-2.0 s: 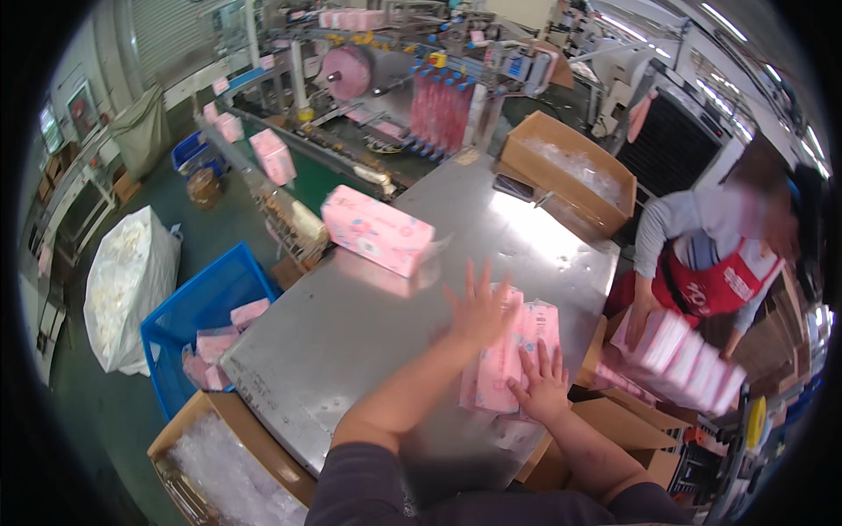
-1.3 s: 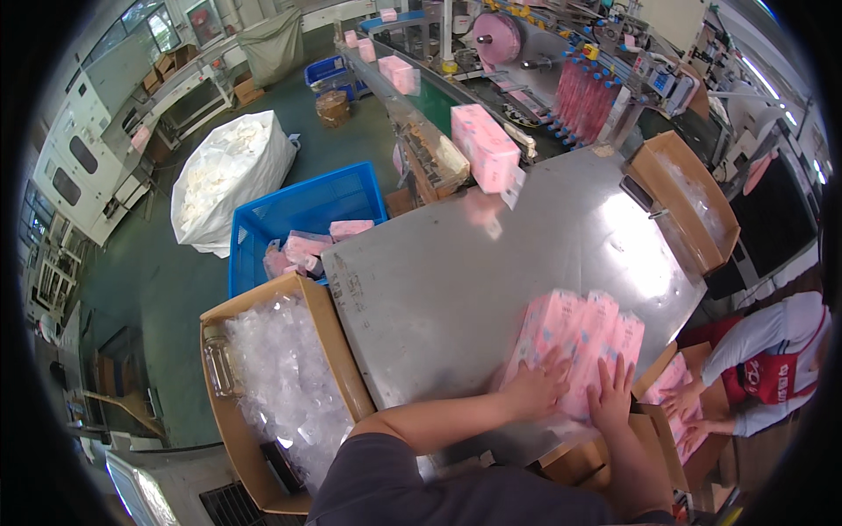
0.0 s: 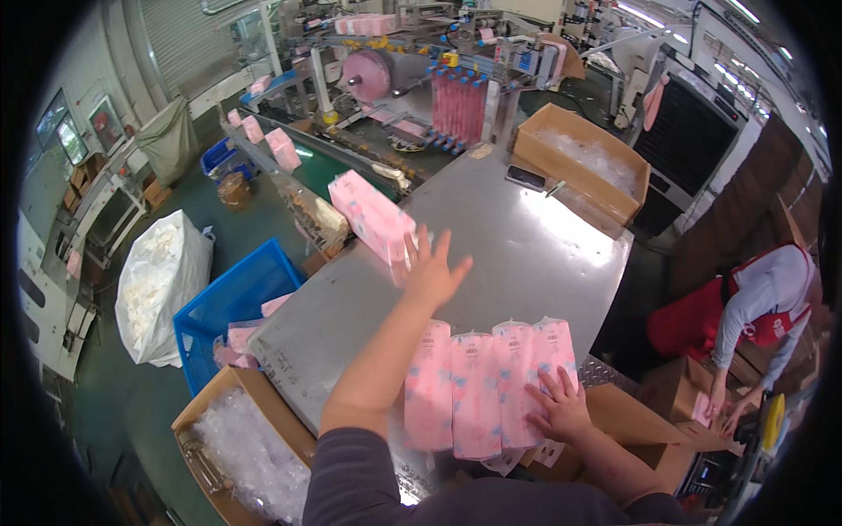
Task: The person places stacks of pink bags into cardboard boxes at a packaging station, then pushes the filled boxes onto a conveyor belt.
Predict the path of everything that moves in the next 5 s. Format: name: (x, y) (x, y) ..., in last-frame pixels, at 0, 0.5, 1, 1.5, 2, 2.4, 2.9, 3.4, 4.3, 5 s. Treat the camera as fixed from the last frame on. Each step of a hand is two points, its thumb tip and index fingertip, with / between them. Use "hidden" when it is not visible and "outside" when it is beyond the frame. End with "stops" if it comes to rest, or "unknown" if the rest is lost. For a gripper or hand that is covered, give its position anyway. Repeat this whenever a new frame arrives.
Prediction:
stack of pink tissue bags: (489, 387) (471, 384) (478, 392) (643, 477) (586, 456) (572, 453) stops
stack of pink tissue bags: hidden hidden hidden hidden hidden hidden (455, 286) (543, 348) (505, 343) (512, 372)
left hand: (468, 262)/(443, 233) (389, 405)/(389, 395) (369, 365)/(386, 358) (567, 414)/(565, 431) (533, 471)/(560, 444) (520, 483)/(544, 461) (541, 320)/(522, 298) (470, 259)/(436, 227) (494, 383)/(466, 344) (454, 265)/(437, 251)
right hand: (527, 419)/(529, 387) (559, 382)/(564, 361) (573, 367)/(545, 372) (726, 447)/(709, 450) (618, 476)/(625, 460) (582, 501)/(583, 479) (586, 465)/(584, 452) (524, 395)/(535, 352) (517, 381)/(525, 346) (525, 401)/(530, 363)

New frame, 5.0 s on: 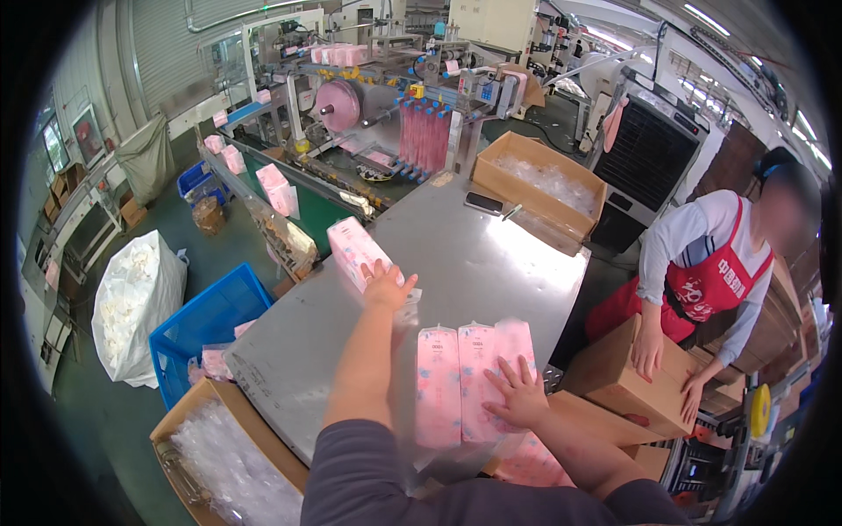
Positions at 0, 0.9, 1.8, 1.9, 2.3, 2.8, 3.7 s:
stack of pink tissue bags: (474, 381) (454, 386) (435, 392) (436, 392) (534, 403) (568, 464) (598, 470)
cardboard box: (585, 447) (585, 447) (585, 447) (585, 447) (585, 447) (585, 447) (623, 471)
left hand: (416, 283)/(401, 271) (396, 407)/(390, 383) (319, 366)/(327, 355) (344, 355)/(369, 355) (423, 365)/(445, 365) (546, 440)/(534, 427) (530, 434)/(514, 404)
right hand: (487, 408)/(491, 373) (486, 408)/(488, 376) (532, 376)/(513, 374) (530, 376)/(507, 376) (628, 378)/(611, 375) (617, 466)/(611, 471) (656, 492)/(670, 482)

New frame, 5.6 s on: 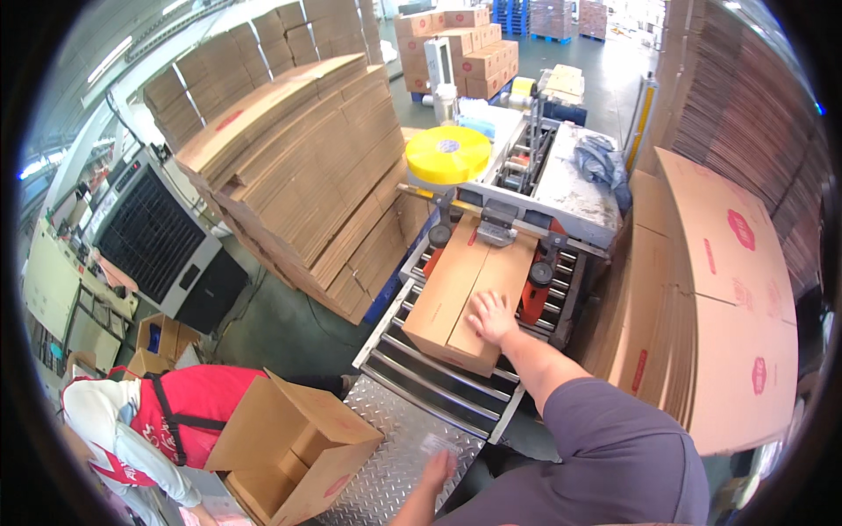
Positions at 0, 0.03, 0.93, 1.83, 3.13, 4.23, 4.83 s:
cardboard box: (471, 289) (471, 291) (488, 412) hidden hidden hidden hidden
cardboard box: (737, 296) (737, 296) (748, 307) (378, 516) (398, 500) (367, 481) (417, 473)
left hand: (444, 449)/(454, 455) (443, 460)/(451, 466) (407, 513)/(408, 507) outside outside outside outside
right hand: (470, 317)/(474, 298) (471, 325)/(475, 305) (704, 475)/(715, 471) (421, 504)/(390, 495) (377, 501)/(355, 482) outside (479, 392)/(491, 387)

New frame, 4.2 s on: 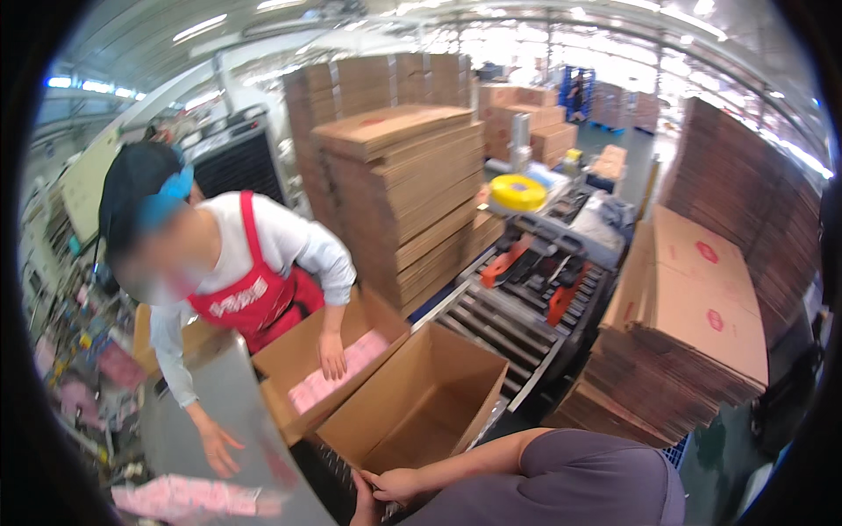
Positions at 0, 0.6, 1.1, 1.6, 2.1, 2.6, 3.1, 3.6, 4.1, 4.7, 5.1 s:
cardboard box: (414, 401) (423, 428) (392, 444) (390, 433) (388, 428) (388, 430) (394, 423) (402, 442) (390, 441) (368, 459) (301, 475)
small clear plastic packet: hidden hidden hidden hidden outside hidden hidden (385, 459) hidden hidden hidden
left hand: (367, 472)/(365, 470) (360, 490)/(336, 485) (340, 509)/(353, 509) outside unknown
right hand: (374, 495)/(363, 476) (514, 351)/(521, 354) (478, 363)/(486, 359) (461, 403)/(453, 372) (457, 406)/(449, 371) (462, 405)/(456, 368) (473, 404)/(459, 372) (473, 415)/(457, 382) (471, 419)/(460, 388) (399, 459)/(382, 442) (298, 505)/(281, 492)

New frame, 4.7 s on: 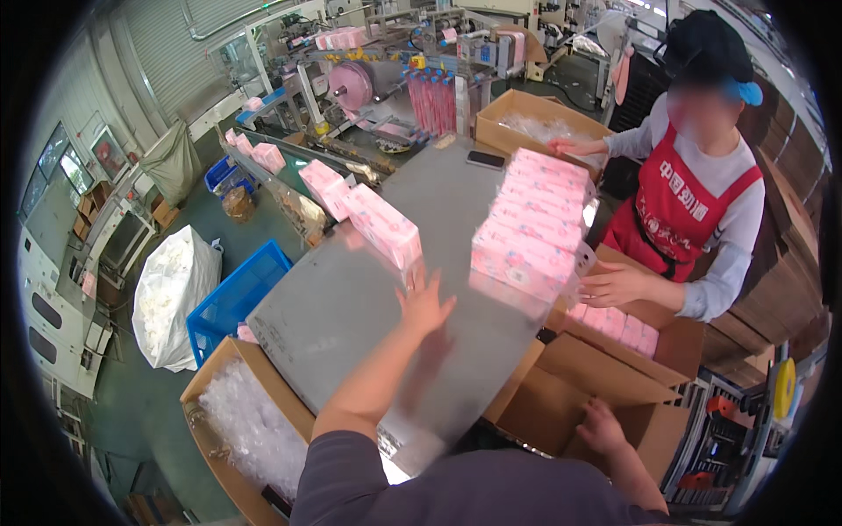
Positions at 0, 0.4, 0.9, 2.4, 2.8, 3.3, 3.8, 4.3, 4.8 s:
stack of pink tissue bags: (384, 226) (397, 241) (461, 296) (452, 319) (451, 319) (431, 325) (430, 328) (423, 335) (509, 355)
cardboard box: (579, 410) (569, 382) stops
left hand: (454, 302)/(437, 273) (457, 285)/(444, 262) (411, 232)/(397, 220) (421, 226)/(403, 202) (400, 308)/(391, 294) (401, 312)/(390, 276) (377, 254)/(369, 252) (340, 334)/(343, 326) (397, 334)/(408, 329)
right hand: (578, 430)/(588, 406) (499, 371)/(501, 346) (468, 336)/(478, 298) (469, 357)/(476, 325) (467, 356)/(471, 323) (471, 362)/(475, 334) (487, 349)/(493, 317) (525, 314)/(502, 321) (614, 324)/(588, 328)

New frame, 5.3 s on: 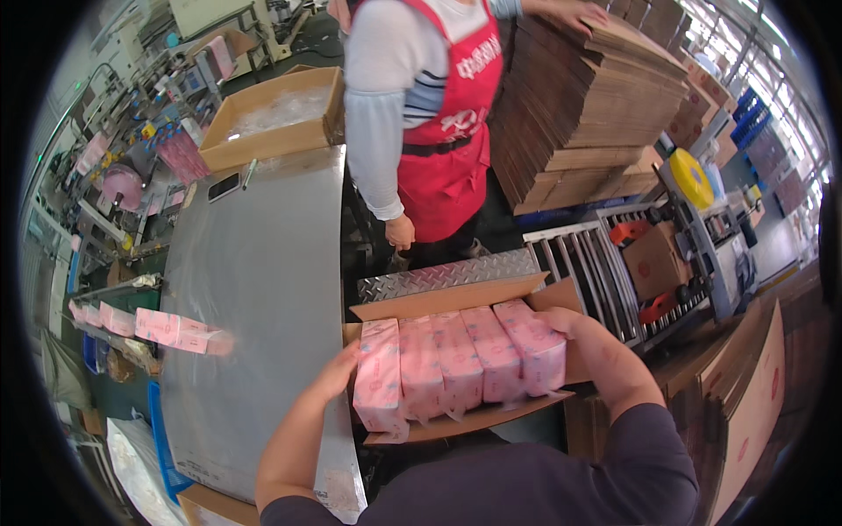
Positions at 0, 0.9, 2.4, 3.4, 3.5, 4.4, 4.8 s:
stack of pink tissue bags: (458, 363) (429, 374) (414, 395) stops
stack of pink tissue bags: hidden (194, 340) (245, 339) (257, 374) (259, 380) (261, 388) (269, 389)
left hand: (367, 360)/(365, 345) (269, 334)/(252, 319) (258, 366)/(246, 352) (273, 435)/(262, 425) (284, 451)/(271, 436) (217, 426)/(216, 423) (211, 423)/(216, 410)
right hand: (530, 319)/(526, 328) (438, 375)/(427, 356) (262, 338)/(256, 303) (293, 370)/(279, 347) (297, 377)/(284, 352) (314, 332)/(315, 304) (324, 316)/(310, 331)

